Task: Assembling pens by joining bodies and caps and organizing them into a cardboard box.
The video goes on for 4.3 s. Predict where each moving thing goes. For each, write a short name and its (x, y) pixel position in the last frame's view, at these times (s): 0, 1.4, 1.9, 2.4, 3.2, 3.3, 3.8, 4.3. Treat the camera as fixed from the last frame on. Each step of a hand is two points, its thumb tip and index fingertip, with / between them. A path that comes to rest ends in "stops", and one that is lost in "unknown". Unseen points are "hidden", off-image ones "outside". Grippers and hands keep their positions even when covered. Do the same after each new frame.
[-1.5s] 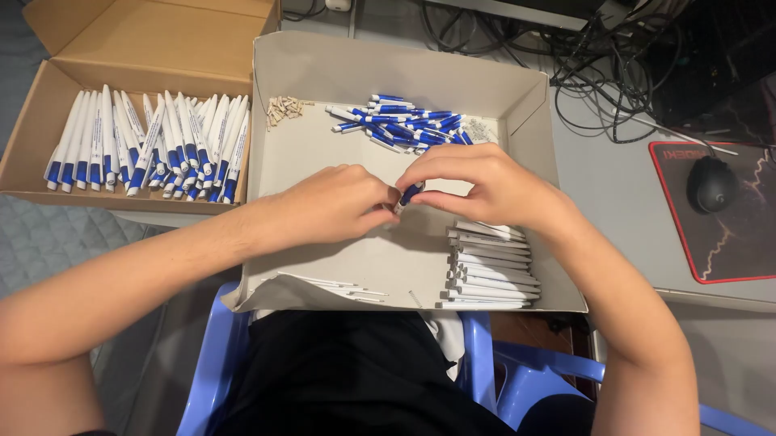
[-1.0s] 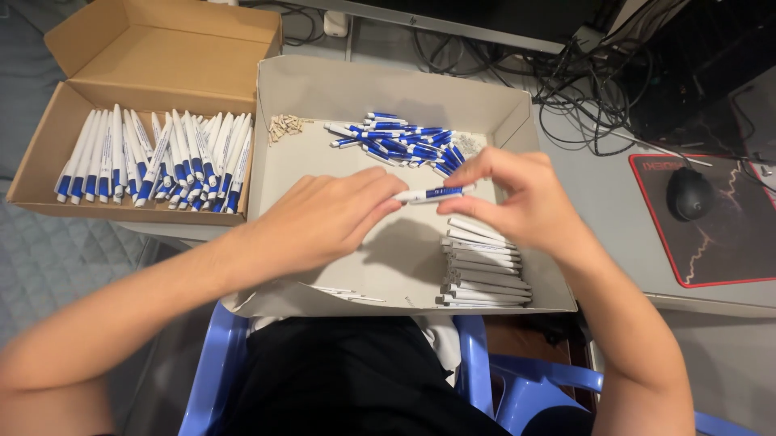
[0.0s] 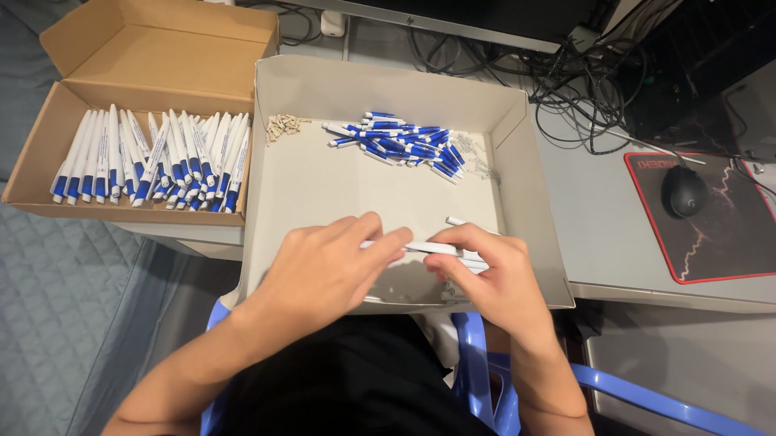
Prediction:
left hand: (393, 253)/(396, 243) (397, 253)/(407, 241) (394, 254)/(402, 243) (401, 256)/(409, 236) (403, 266)/(407, 242) (401, 260)/(405, 245) (395, 251)/(403, 242) (402, 259)/(409, 240)
right hand: (428, 256)/(433, 253) (453, 254)/(443, 244) (448, 249)/(433, 243) (441, 251)/(431, 249) (439, 257)/(449, 273) (438, 257)/(450, 274) (445, 256)/(436, 246) (445, 251)/(439, 262)

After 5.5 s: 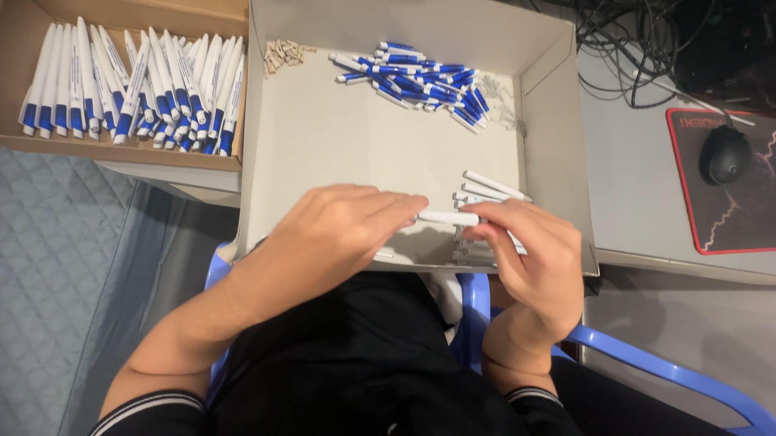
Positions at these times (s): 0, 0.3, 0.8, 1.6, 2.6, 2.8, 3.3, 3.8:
white pen with blue cap: (412, 216) (408, 209) (402, 202) (413, 209) (396, 188) (397, 186) (406, 182) (407, 190)
left hand: (395, 219)/(418, 212) (365, 206)/(416, 183) (341, 195)/(405, 195) (348, 220)/(417, 198) (343, 189)/(359, 177) (344, 181)/(361, 176) (346, 181)/(361, 180) (352, 184)/(364, 190)
right hand: (476, 223)/(468, 214) (472, 212)/(460, 207) (463, 196)/(439, 201) (474, 209)/(470, 208) (468, 196)/(467, 216) (476, 194)/(475, 228) (482, 193)/(488, 177) (482, 192)/(475, 195)

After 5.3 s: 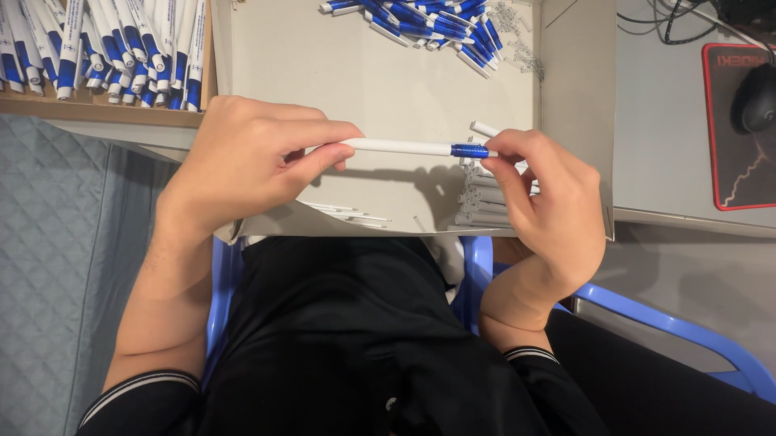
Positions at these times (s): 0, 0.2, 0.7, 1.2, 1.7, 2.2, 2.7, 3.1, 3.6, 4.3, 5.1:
left hand: (347, 139)/(349, 162) (345, 140)/(351, 161) (343, 140)/(347, 165) (345, 140)/(345, 170) (344, 138)/(343, 168) (346, 140)/(347, 164) (344, 140)/(342, 167) (346, 139)/(346, 168) (351, 145)/(345, 169) (354, 148)/(349, 163) (358, 155)/(367, 147)
right hand: (496, 152)/(494, 153) (497, 153)/(493, 158) (501, 153)/(491, 159) (499, 155)/(494, 162) (496, 151)/(490, 152) (494, 159)/(491, 173) (498, 157)/(493, 161) (496, 158)/(489, 153) (492, 162)/(492, 171) (484, 164)/(485, 168) (480, 165)/(476, 160)

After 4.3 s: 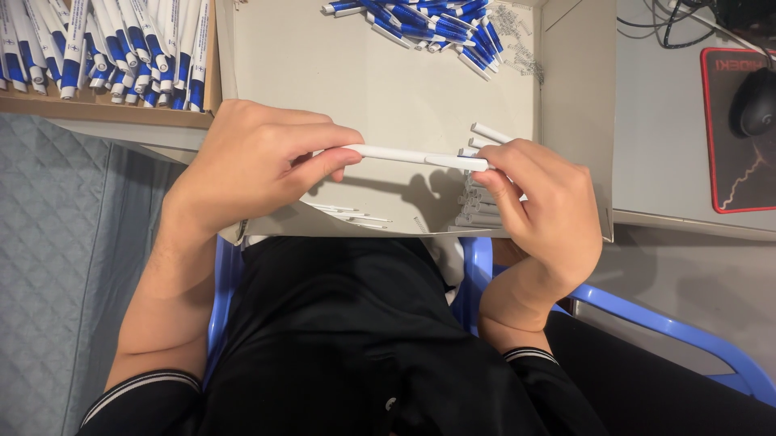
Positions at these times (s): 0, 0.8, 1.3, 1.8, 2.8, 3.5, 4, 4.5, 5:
white pen with blue cap: (410, 156) (408, 154) (404, 157) (402, 160) (398, 162) (268, 92) (78, 46) (70, 43) (59, 41)
left hand: (355, 149)/(350, 164) (359, 156)/(368, 148) (358, 152)/(360, 153) (359, 156)/(364, 151) (360, 156)/(362, 157) (265, 82)/(259, 71) outside/(43, 25) outside/(63, 6) (309, 114)/(333, 107)
right hand: (484, 165)/(485, 169) (480, 166)/(476, 161) (470, 171)/(473, 163) (472, 177)/(475, 173) (467, 180)/(472, 170) (471, 170)/(471, 158) (471, 171)/(469, 158) (474, 168)/(471, 158) (481, 161)/(477, 153)

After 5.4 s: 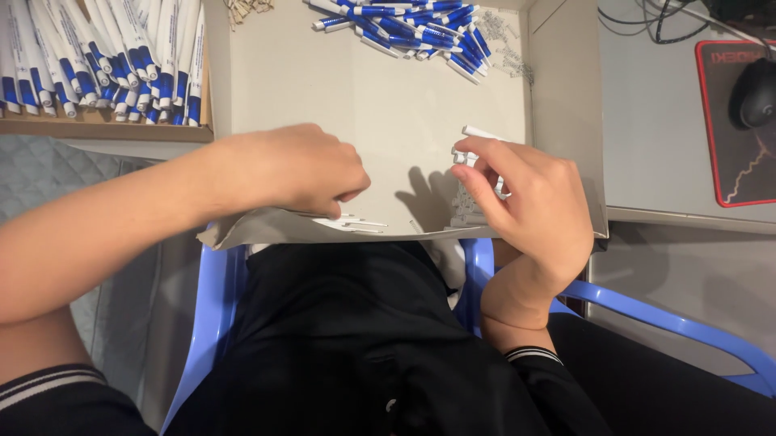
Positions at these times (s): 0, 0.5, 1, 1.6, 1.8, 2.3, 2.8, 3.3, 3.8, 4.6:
thin white ink refill: hidden hidden hidden (320, 216) (337, 196) (475, 149) (470, 163) (467, 164) (464, 164) (468, 155)
left hand: (332, 209)/(324, 198) (334, 222)/(318, 202) (310, 190)/(328, 197) (316, 186)/(319, 199) (344, 183)/(332, 190) (478, 142)/(475, 148) (508, 35)/(486, 51) (483, 55)/(489, 59) (516, 63)/(520, 64) (490, 116)/(484, 112)
right hand: (462, 163)/(462, 154) (459, 165)/(461, 158) (463, 164)/(462, 156) (462, 165)/(461, 159) (462, 165)/(461, 161) (468, 165)/(475, 175) (477, 163)/(478, 186) (482, 163)/(481, 183) (478, 163)/(479, 181) (474, 157)/(488, 185)

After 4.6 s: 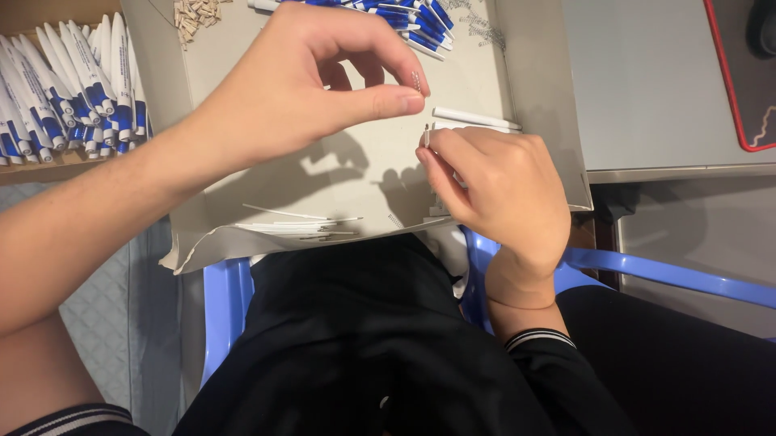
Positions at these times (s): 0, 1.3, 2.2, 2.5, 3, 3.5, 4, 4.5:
thin white ink refill: (427, 142) (427, 141) (477, 116) (470, 115) (468, 116) (456, 116) (432, 132) (431, 136)
small metal spring: (417, 82) (427, 113) (494, 88) (478, 84) (472, 78) (447, 87) (409, 113) (407, 122)
white pen barrel: (474, 119) (474, 119) (474, 119) (458, 116) (454, 97) (359, 24) (337, 95) (339, 111)
left hand: (423, 101)/(417, 97) (430, 124)/(420, 126) (425, 98)/(432, 95) (430, 99)/(431, 109) (425, 79)/(429, 78) (371, 21)/(391, 11) (370, 112)/(377, 95) (376, 127)/(381, 115)
right hand: (434, 143)/(453, 171) (435, 144)/(450, 166) (481, 118)/(475, 143) (470, 121)/(474, 148) (470, 121)/(473, 146) (460, 124)/(462, 137) (441, 135)/(441, 145) (439, 136)/(442, 148)

